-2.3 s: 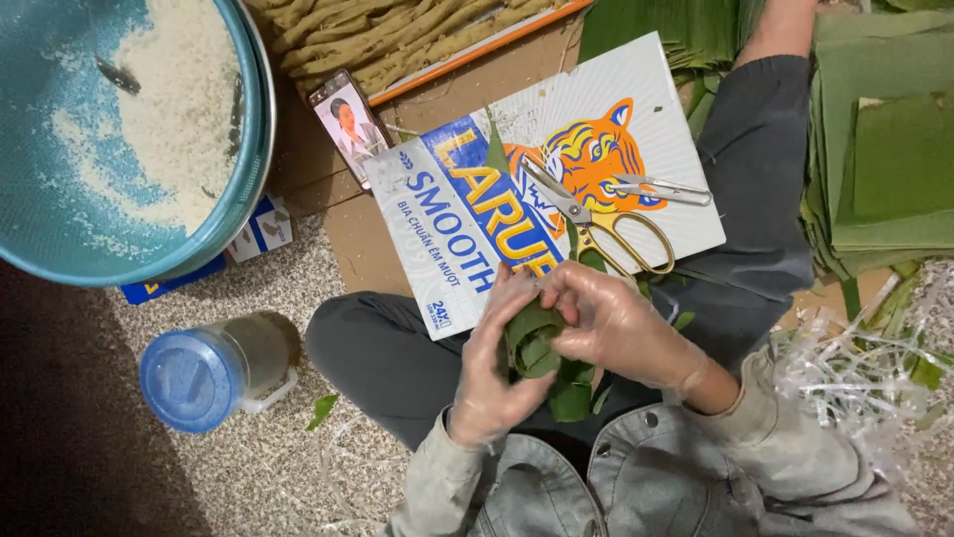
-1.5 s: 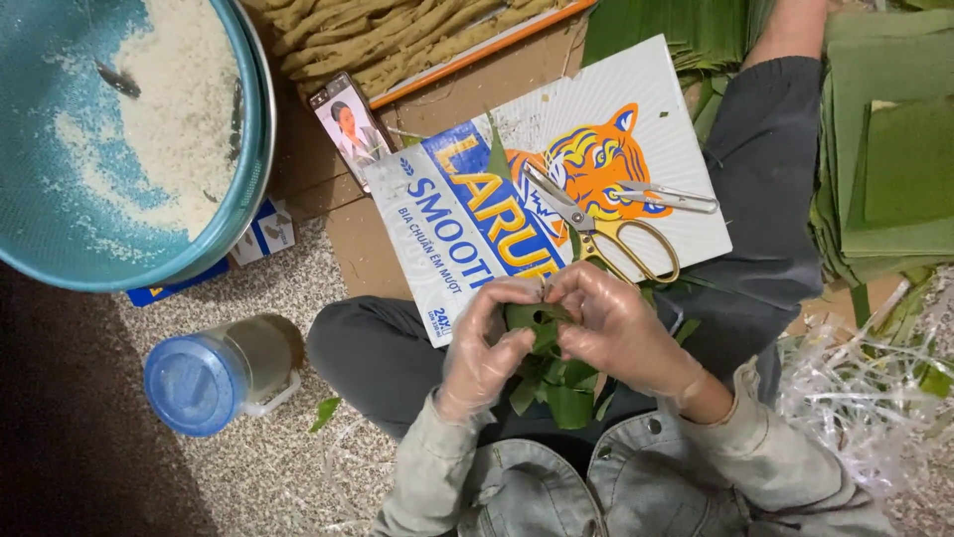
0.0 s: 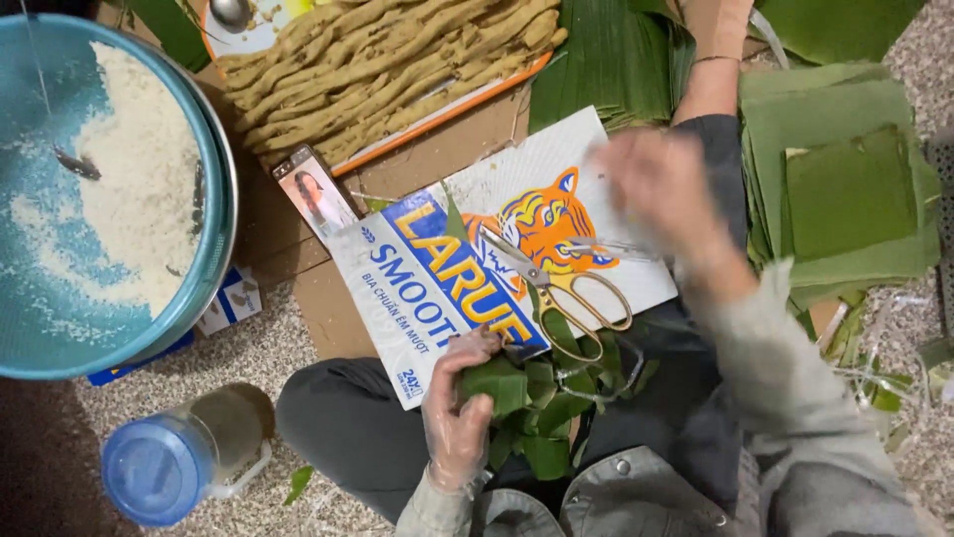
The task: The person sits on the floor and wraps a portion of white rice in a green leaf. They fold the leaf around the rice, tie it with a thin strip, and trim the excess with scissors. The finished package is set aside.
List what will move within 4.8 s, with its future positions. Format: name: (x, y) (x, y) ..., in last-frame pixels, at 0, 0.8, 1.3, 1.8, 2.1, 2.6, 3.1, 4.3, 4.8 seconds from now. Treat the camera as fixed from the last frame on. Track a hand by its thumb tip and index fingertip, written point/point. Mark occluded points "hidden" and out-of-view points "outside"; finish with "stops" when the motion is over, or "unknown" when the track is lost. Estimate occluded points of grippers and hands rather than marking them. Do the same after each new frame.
green banana leaf strip: hidden (573, 232) (496, 380) (484, 385) (490, 382) (483, 389) (493, 387) hidden hidden
green banana leaf strip: hidden hidden hidden hidden hidden hidden hidden (447, 355) (474, 367)
left hand: (497, 396)/(491, 362) (495, 380)/(482, 354) (483, 394)/(471, 364) (474, 404)/(463, 372) (476, 405)/(450, 344) (501, 415)/(497, 384) (511, 398)/(498, 375) (466, 395)/(492, 355) (472, 403)/(479, 335)
right hand: (613, 184)/(595, 177) (618, 280)/(609, 211) (522, 416)/(504, 383) (506, 432)/(476, 371) (508, 416)/(473, 368) (575, 317)/(544, 285) (632, 80)/(648, 90) (489, 409)/(449, 366) (499, 408)/(458, 361)

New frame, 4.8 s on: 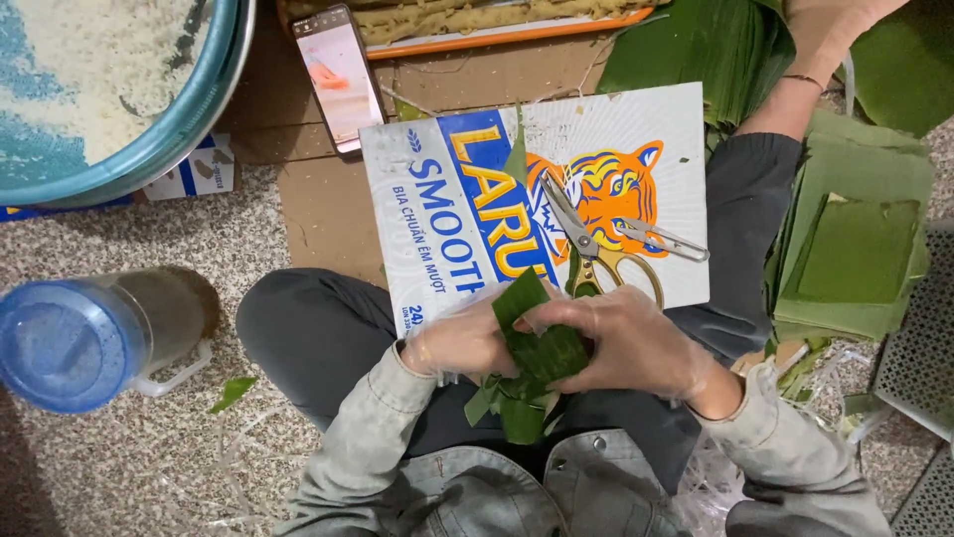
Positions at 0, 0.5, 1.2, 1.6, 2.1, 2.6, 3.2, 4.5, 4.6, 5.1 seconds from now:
green banana leaf strip: (543, 337) (539, 346) (544, 353) (555, 353) stops
thin white plastic tie strip: hidden hidden hidden hidden hidden (628, 373) (631, 379) (704, 291) (701, 269) (646, 311)
left hand: (525, 373)/(568, 307) (529, 379)/(546, 310) (583, 364)/(561, 311) (584, 364)/(562, 318) stops
right hand: (555, 385)/(531, 327) (538, 355)/(526, 328) (600, 355)/(580, 331) (582, 383)/(552, 315) (593, 364)/(589, 360) (688, 365)/(694, 366) (680, 459)/(668, 446) (731, 302)/(721, 284) (708, 284)/(715, 264) (655, 332)/(651, 310)

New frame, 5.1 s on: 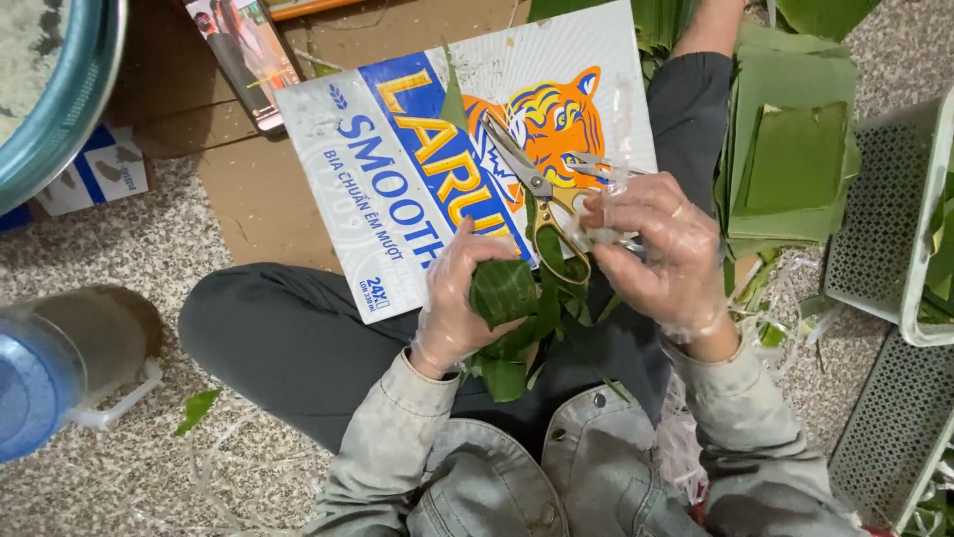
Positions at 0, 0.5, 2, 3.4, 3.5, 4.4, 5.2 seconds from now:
green leaf-wrapped rice package: (504, 292) (503, 289) (551, 285) (534, 297) (535, 294) (543, 274) (548, 270)
green banana leaf strip: (504, 291) (503, 287) (551, 283) hidden hidden hidden hidden
thin white plastic tie strip: (584, 227) (507, 224) (577, 312) (554, 283) (552, 282) (539, 271) (549, 322)
left hand: (539, 300)/(512, 258) (540, 299)/(498, 214) (566, 271)/(547, 251) (562, 337)/(502, 251) (576, 307)/(575, 248) (548, 284)/(544, 284) (533, 256)/(525, 261)
right hand: (596, 245)/(590, 226) (528, 238)/(514, 173) (584, 342)/(582, 311) (564, 330)/(556, 339) (552, 337)/(546, 342) (527, 298)/(519, 289) (560, 328)/(548, 348)

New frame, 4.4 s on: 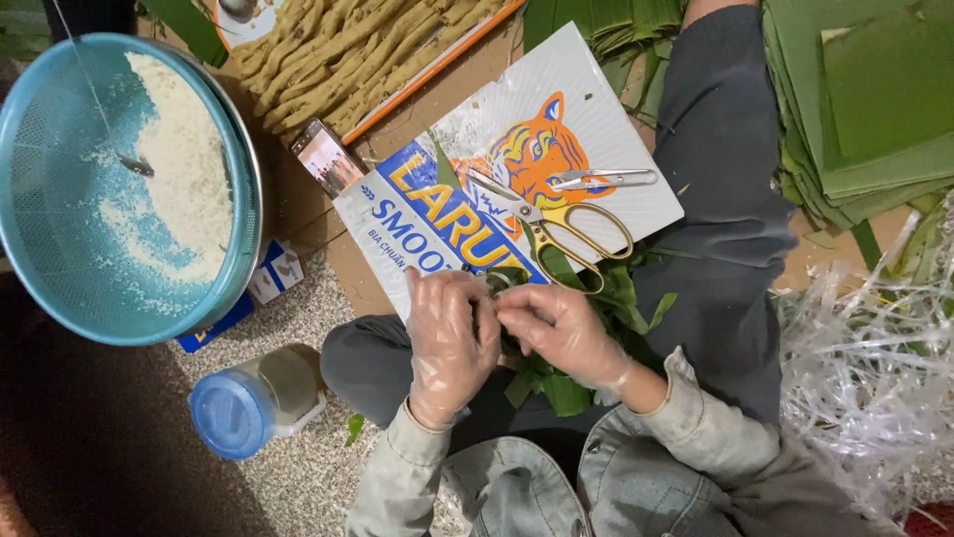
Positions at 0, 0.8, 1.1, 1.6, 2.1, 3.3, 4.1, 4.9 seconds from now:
green leaf-wrapped rice package: (502, 291) (493, 288) (487, 294) (474, 302) (495, 298) (486, 299) (489, 302) (500, 296)
thin white plastic tie strip: (498, 289) (510, 332) (494, 287) (495, 289) (504, 293) (485, 293) (490, 287) (511, 304)
left hand: (492, 300)/(485, 301) (475, 278)/(471, 284) (472, 283)/(470, 285) (493, 296)/(496, 290) (488, 301)/(485, 300) (467, 298)/(470, 305) (487, 307)/(488, 310) (509, 310)/(508, 311)
right hand: (504, 313)/(496, 306) (530, 337)/(525, 356) (520, 291)/(514, 316) (506, 301)/(507, 299) (536, 300)/(516, 282) (504, 328)/(498, 321) (501, 302)/(510, 291) (526, 308)/(522, 306)

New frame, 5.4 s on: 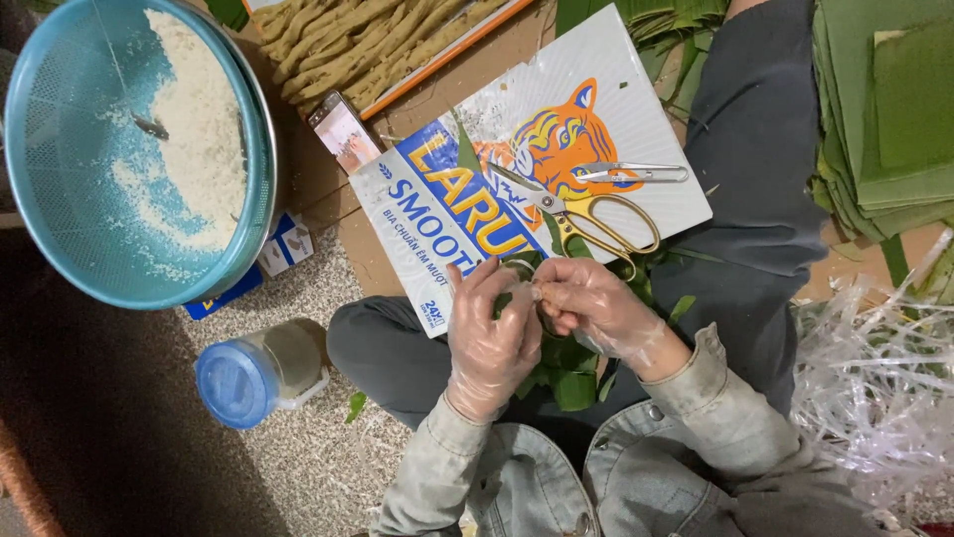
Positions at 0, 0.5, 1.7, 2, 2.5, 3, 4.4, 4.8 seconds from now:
green leaf-wrapped rice package: (519, 280) (521, 275) (568, 388) (561, 367) (549, 364) (536, 366) stops
thin white plastic tie strip: (529, 288) (516, 290) (561, 372) (552, 350) (541, 348) (527, 350) (533, 347) (530, 356)
left hand: (530, 296)/(533, 291) (491, 273)/(496, 271) (578, 414)/(568, 358) (564, 373)/(555, 335) (553, 370)/(549, 332) (534, 351)/(539, 328) (525, 355)/(527, 326) (537, 363)/(522, 327)
right hand: (544, 288)/(539, 290) (532, 307)/(535, 299) (580, 400)/(582, 354) (581, 382)/(583, 340) (595, 370)/(574, 322) (569, 380)/(566, 341) (586, 369)/(581, 369) (569, 376)/(570, 348)

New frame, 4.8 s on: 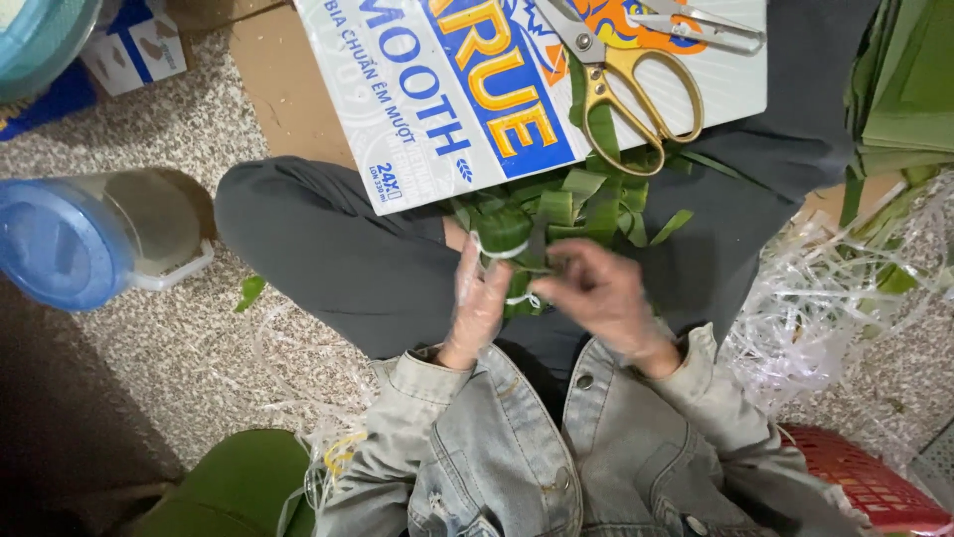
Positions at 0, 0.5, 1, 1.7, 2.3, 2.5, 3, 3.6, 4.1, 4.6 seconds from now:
green leaf-wrapped rice package: (508, 260) (505, 259) (519, 257) (172, 168) (196, 189) (375, 187) hidden hidden hidden hidden
thin white plastic tie strip: (499, 251) (496, 251) (507, 250) (146, 171) (145, 185) hidden hidden hidden hidden hidden
black cord: (530, 261) (530, 266) (548, 270) (403, 195) (540, 52) outside stops
square banana leaf sheets: (915, 67) (915, 67) (915, 67) (915, 67) (915, 67) (915, 67) (915, 67) outside outside outside
left hand: (510, 259)/(492, 213) (508, 260)/(490, 212) (536, 272)/(506, 223) (173, 124)/(115, 136) (178, 150)/(145, 161) (388, 219)/(345, 183) (464, 93)/(459, 43) (613, 145)/(632, 113) (908, 194)/(871, 146) (828, 140)/(840, 133)
right hand: (544, 281)/(552, 247) (536, 285)/(538, 269) (537, 326)/(554, 335) (587, 206)/(599, 235) (786, 44)/outside (607, 262)/(637, 122) outside (875, 113)/(887, 120) (919, 126)/(921, 131) (940, 177)/outside

